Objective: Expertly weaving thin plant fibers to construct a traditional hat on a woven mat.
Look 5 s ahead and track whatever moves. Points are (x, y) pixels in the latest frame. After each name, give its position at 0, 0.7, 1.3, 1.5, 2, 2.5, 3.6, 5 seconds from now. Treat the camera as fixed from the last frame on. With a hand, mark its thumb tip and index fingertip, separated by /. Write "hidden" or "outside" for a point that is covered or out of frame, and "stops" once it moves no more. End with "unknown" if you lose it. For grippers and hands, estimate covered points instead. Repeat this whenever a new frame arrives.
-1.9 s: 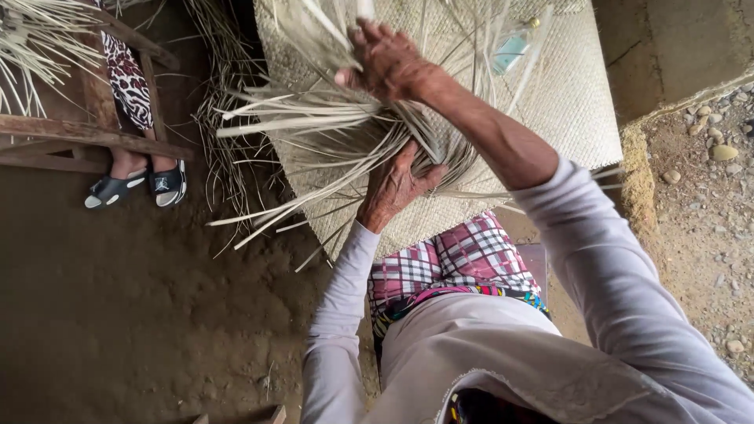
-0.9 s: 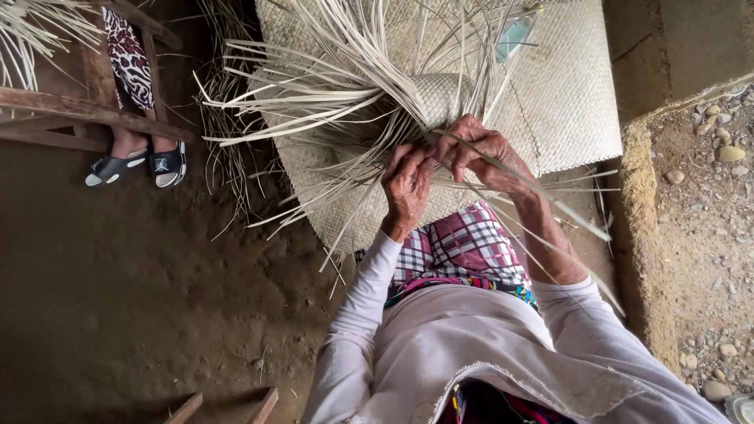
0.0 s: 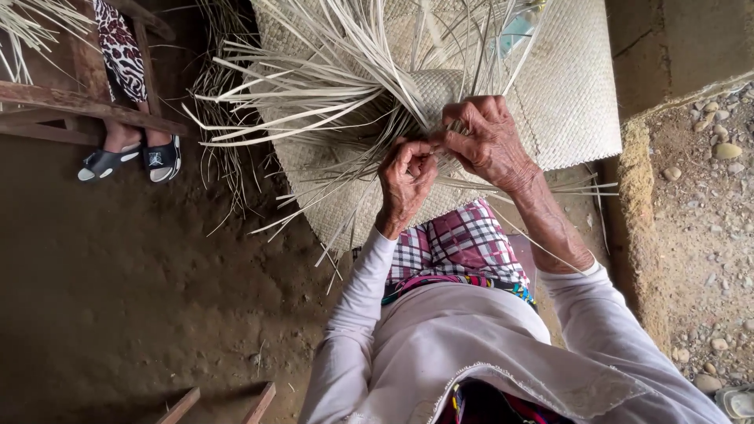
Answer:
left hand: (433, 155)/(428, 150) (431, 146)/(426, 138) (428, 142)/(431, 142) (431, 145)/(432, 144) (438, 143)/(426, 132) (431, 141)/(427, 134) (436, 134)/(435, 137) (442, 141)/(426, 129)
right hand: (434, 143)/(435, 139) (433, 130)/(439, 123) (448, 138)/(448, 159) (448, 132)/(435, 145) (438, 123)/(452, 117) (432, 124)/(435, 120) (447, 139)/(447, 152) (440, 122)/(452, 114)

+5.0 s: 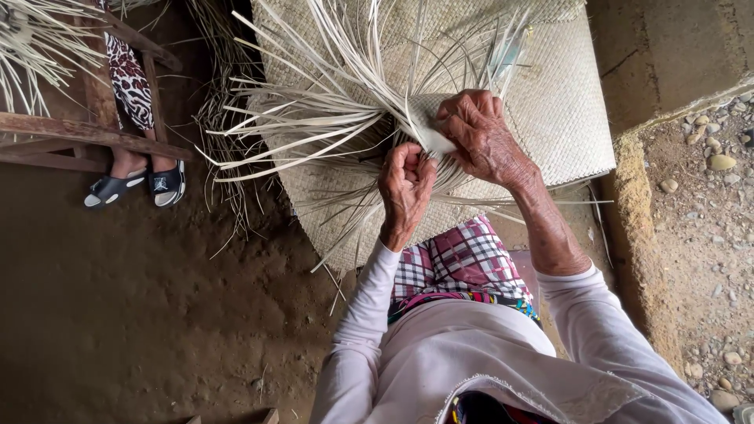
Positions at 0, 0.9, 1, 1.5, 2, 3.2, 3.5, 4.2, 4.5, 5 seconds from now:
left hand: (435, 160)/(419, 149) (420, 152)/(415, 152) (424, 156)/(417, 151) (427, 157)/(424, 151) (433, 151)/(419, 142) (427, 144)/(418, 136) (429, 146)/(426, 142) (430, 142)/(417, 136) (425, 141)/(421, 132) (419, 137)/(415, 138)
right hand: (432, 143)/(443, 135) (430, 138)/(444, 134) (432, 138)/(444, 132) (425, 149)/(427, 146) (435, 137)/(448, 126) (435, 129)/(440, 122) (433, 135)/(437, 135) (430, 128)/(445, 123) (429, 127)/(429, 121) (424, 136)/(415, 132)

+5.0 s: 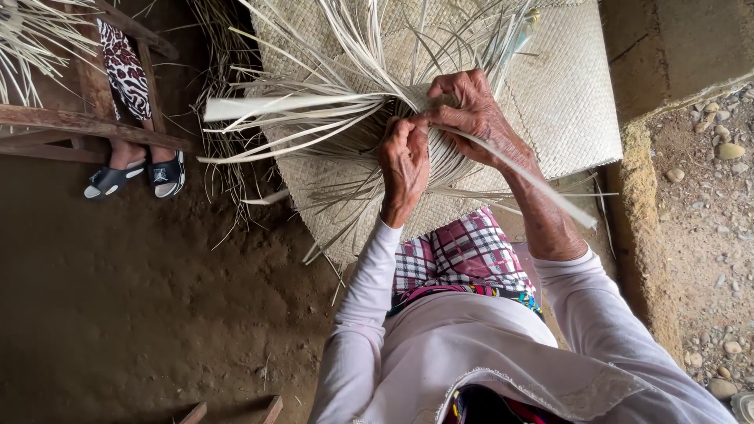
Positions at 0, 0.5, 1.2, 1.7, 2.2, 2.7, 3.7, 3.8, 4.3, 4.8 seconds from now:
left hand: (422, 128)/(418, 129) (429, 125)/(419, 124) (434, 132)/(422, 122) (426, 121)/(421, 114) (422, 114)/(422, 116) (431, 121)/(420, 117) (418, 113)/(421, 114) (422, 116)/(421, 108) (428, 116)/(405, 100) (425, 109)/(420, 108)
right hand: (427, 127)/(418, 122) (431, 110)/(447, 107) (425, 117)/(428, 108) (429, 105)/(434, 100) (429, 114)/(425, 118) (421, 111)/(428, 101) (430, 105)/(426, 111) (429, 106)/(409, 104) (421, 106)/(430, 99) (427, 101)/(435, 96)

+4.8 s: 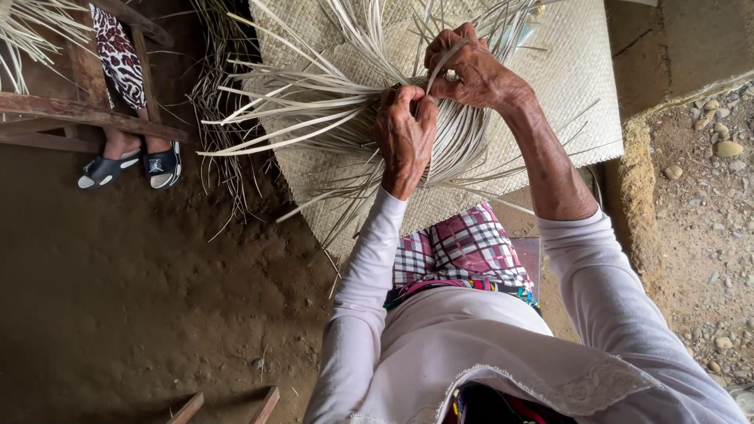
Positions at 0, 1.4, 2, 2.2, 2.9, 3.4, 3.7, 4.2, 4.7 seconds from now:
partly woven straw hat with loose fibers: (425, 114) (426, 114) (452, 18) (432, 46) (428, 120) (417, 117) stops
left hand: (426, 101)/(421, 99) (431, 91)/(424, 96) (428, 62)/(420, 47) (389, 91)/(421, 106) (430, 172)/(419, 133) (430, 163)/(423, 155) stops
right hand: (428, 92)/(437, 87) (473, 129)/(480, 111) (485, 80)/outside (468, 116)/(498, 65) (459, 210)/(479, 166) (442, 187)/(439, 175) (423, 156)/(418, 152) (426, 172)/(421, 169) (427, 153)/(430, 147)

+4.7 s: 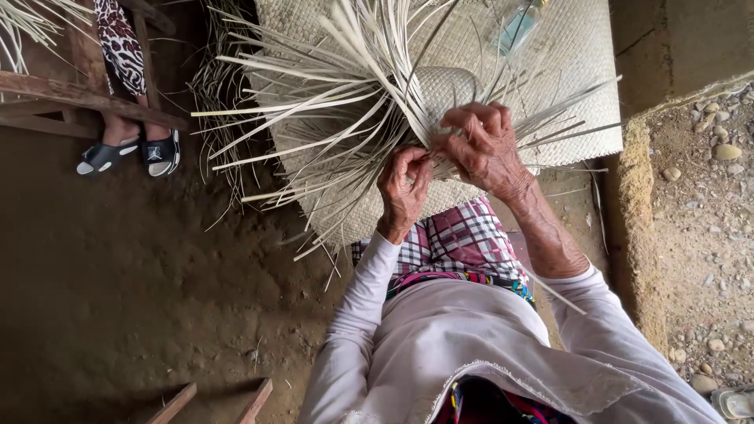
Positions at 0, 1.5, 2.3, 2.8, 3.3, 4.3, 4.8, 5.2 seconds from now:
left hand: (432, 158)/(427, 152) (430, 148)/(425, 146) (431, 148)/(422, 140) (437, 146)/(431, 136) (429, 139)/(433, 140) (439, 145)/(434, 135) (421, 138)/(421, 140) (430, 142)/(420, 137)
right hand: (433, 147)/(437, 140) (479, 94)/(493, 101) (427, 133)/(446, 116) (443, 113)/(458, 98) (437, 142)/(431, 137) (441, 124)/(455, 116) (439, 121)/(456, 118) (434, 114)/(450, 105)

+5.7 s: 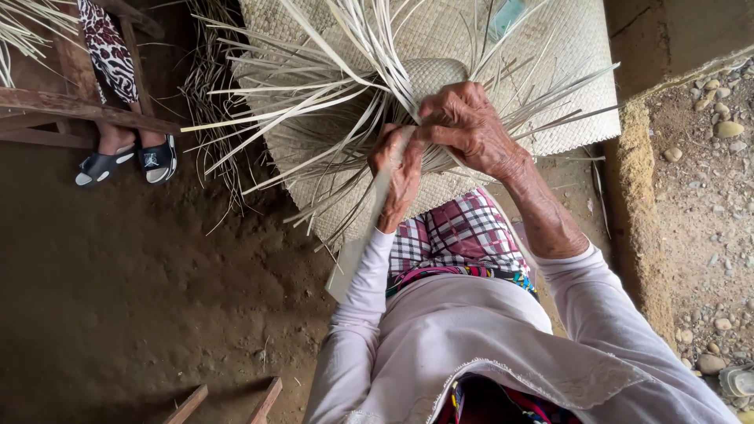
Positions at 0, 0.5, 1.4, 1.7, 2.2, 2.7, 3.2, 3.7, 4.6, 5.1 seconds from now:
left hand: (422, 138)/(416, 136) (428, 134)/(418, 128) (422, 139)/(426, 125) (434, 133)/(418, 124) (425, 130)/(418, 121) (424, 127)/(421, 119) (423, 133)/(420, 122) (431, 123)/(423, 119) (427, 121)/(424, 117) (427, 119)/(417, 101)
right hand: (420, 140)/(416, 133) (424, 121)/(441, 109) (425, 122)/(413, 117) (428, 111)/(451, 101) (429, 109)/(439, 98) (428, 113)/(433, 103) (423, 122)/(412, 109) (429, 109)/(441, 96) (423, 104)/(424, 94) (421, 120)/(418, 104)

